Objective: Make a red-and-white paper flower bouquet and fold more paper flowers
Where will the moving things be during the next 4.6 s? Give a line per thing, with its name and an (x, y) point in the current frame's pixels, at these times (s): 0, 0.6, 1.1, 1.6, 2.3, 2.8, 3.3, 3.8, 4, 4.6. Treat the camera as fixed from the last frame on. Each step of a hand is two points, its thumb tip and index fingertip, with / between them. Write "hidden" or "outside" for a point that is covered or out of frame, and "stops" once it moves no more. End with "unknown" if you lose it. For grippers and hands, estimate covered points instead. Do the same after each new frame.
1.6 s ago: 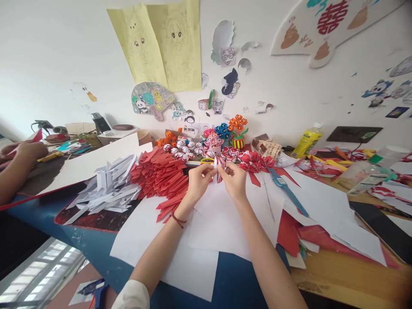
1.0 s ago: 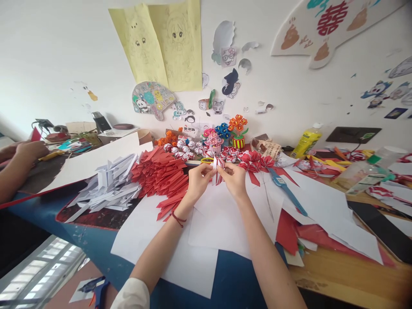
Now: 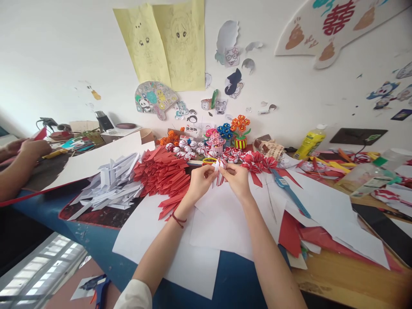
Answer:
folded red paper strip: hidden hidden (211, 181) (212, 182) (214, 184) (209, 171) (212, 172) (213, 171) (214, 174) hidden
left hand: (219, 172)/(218, 173) (217, 172)/(215, 178) (208, 181)/(206, 182) (209, 181)/(207, 183) (212, 184)/(209, 183) (212, 171)/(213, 170) (218, 170)/(222, 168) (220, 175)/(218, 172) (217, 172)/(216, 171) (215, 171)/(216, 171)
right hand: (220, 167)/(219, 168) (220, 168)/(219, 168) (228, 163)/(227, 167) (226, 164)/(225, 165) (224, 166)/(224, 166) (218, 169)/(218, 169) (220, 167)/(218, 166) (220, 169)/(219, 170) stops

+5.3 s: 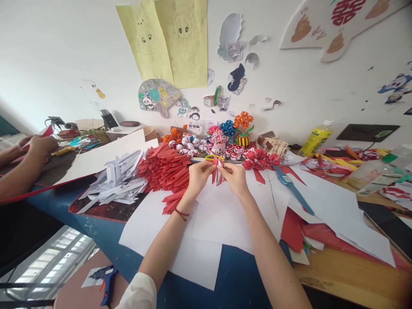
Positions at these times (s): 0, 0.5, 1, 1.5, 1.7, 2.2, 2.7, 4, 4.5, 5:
bunch of red and white folded paper strips: (218, 171) (216, 171) (217, 170) (217, 170) (216, 169) (216, 171) (227, 168) (230, 165) (237, 159) (241, 160)
folded white paper strip: hidden hidden hidden hidden (141, 153) (139, 151) (230, 153) (222, 209) (223, 198) (224, 189)
left hand: (217, 165)/(217, 165) (215, 164)/(216, 165) (217, 163)/(218, 163) (138, 153)/(135, 154) (146, 152)/(142, 156) (139, 151)/(137, 154) (223, 160)/(221, 166) (219, 180)/(222, 180) (217, 173)/(218, 175) (221, 186)/(224, 184)
right hand: (219, 166)/(217, 171) (217, 166)/(216, 169) (218, 167)/(219, 172) (218, 167)/(219, 172) (217, 168)/(219, 172) (216, 168)/(216, 171) (230, 158)/(232, 166) (229, 161)/(229, 162) (239, 156)/(237, 157) (244, 155)/(242, 159)

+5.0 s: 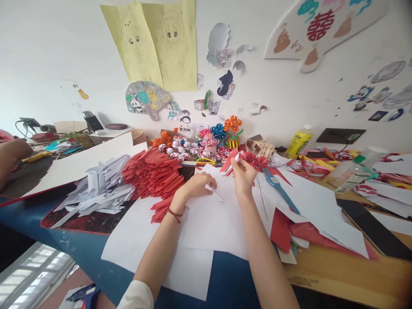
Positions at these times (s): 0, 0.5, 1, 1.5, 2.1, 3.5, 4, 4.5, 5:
bunch of red and white folded paper strips: (231, 163) (232, 163) (217, 167) (215, 170) (215, 172) (212, 172) (210, 171) (211, 173) (216, 172)
folded white paper strip: (215, 193) (209, 179) (213, 161) hidden hidden hidden hidden hidden hidden
left hand: (212, 190)/(215, 188) (213, 182)/(211, 181) (213, 166)/(213, 168) (215, 169)/(212, 171) (214, 169)/(212, 173) (211, 167)/(209, 168) (208, 167)/(210, 167) (208, 166)/(208, 172) (212, 168)/(211, 173)
right hand: (233, 159)/(232, 163) (235, 158)/(233, 161) (219, 164)/(217, 166) (216, 167)/(216, 170) (216, 167)/(215, 171) (211, 172)/(211, 173) (207, 172)/(210, 179) (206, 173)/(206, 176) (215, 168)/(214, 170)

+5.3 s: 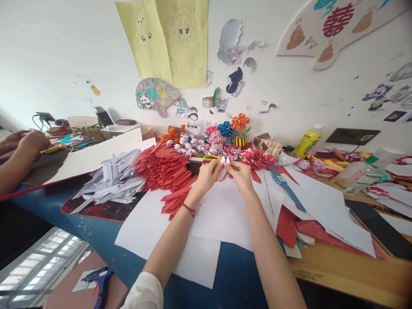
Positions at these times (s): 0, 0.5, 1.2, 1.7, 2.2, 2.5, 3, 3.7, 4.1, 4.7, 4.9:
left hand: (222, 164)/(220, 170) (225, 164)/(223, 170) (224, 164)/(223, 170) (225, 164)/(222, 172) (224, 165)/(222, 171) (225, 165)/(223, 170) (224, 164)/(222, 169) (226, 164)/(224, 169) (225, 164)/(224, 173) (228, 168)/(227, 168) (227, 169)/(228, 165)
right hand: (225, 163)/(224, 165) (224, 164)/(227, 170) (224, 165)/(223, 167) (224, 165)/(223, 167) (224, 166)/(223, 167) (224, 166)/(225, 167) (228, 163)/(224, 167) (227, 165)/(226, 164) (226, 164)/(223, 162) (230, 162)/(230, 163) (232, 163)/(232, 162)

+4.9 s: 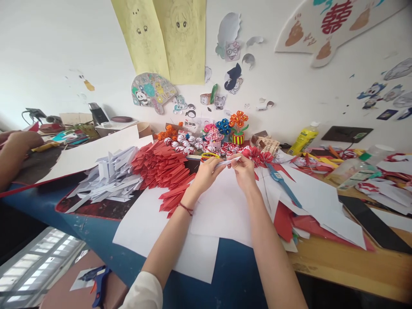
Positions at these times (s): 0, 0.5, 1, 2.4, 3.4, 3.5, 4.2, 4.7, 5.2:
left hand: (226, 167)/(227, 163) (222, 164)/(218, 167) (219, 165)/(219, 167) (228, 173)/(226, 169) (224, 169)/(220, 170) stops
right hand: (231, 160)/(231, 160) (228, 158)/(225, 157) (226, 158)/(224, 159) (227, 162)/(227, 164) (231, 157)/(229, 149) (231, 157)/(229, 149) (228, 158)/(227, 158) stops

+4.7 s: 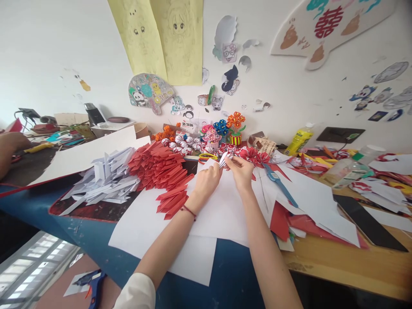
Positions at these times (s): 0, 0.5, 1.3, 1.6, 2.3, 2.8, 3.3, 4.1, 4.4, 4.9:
bunch of red and white folded paper strips: (223, 160) (224, 160) (230, 163) (230, 164) (229, 175) stops
left hand: (221, 169)/(216, 172) (222, 169)/(216, 172) (226, 170)/(219, 175) (225, 171)/(219, 174) (225, 176)/(219, 178) (223, 178)/(217, 179) (225, 176)/(225, 169) (223, 173)/(222, 174) stops
right hand: (227, 158)/(225, 157) (227, 158)/(226, 158) (233, 164)/(229, 155) (235, 165)/(232, 160) (225, 175)/(224, 173) (226, 175)/(223, 175) (236, 172)/(228, 171) (233, 174)/(231, 175) stops

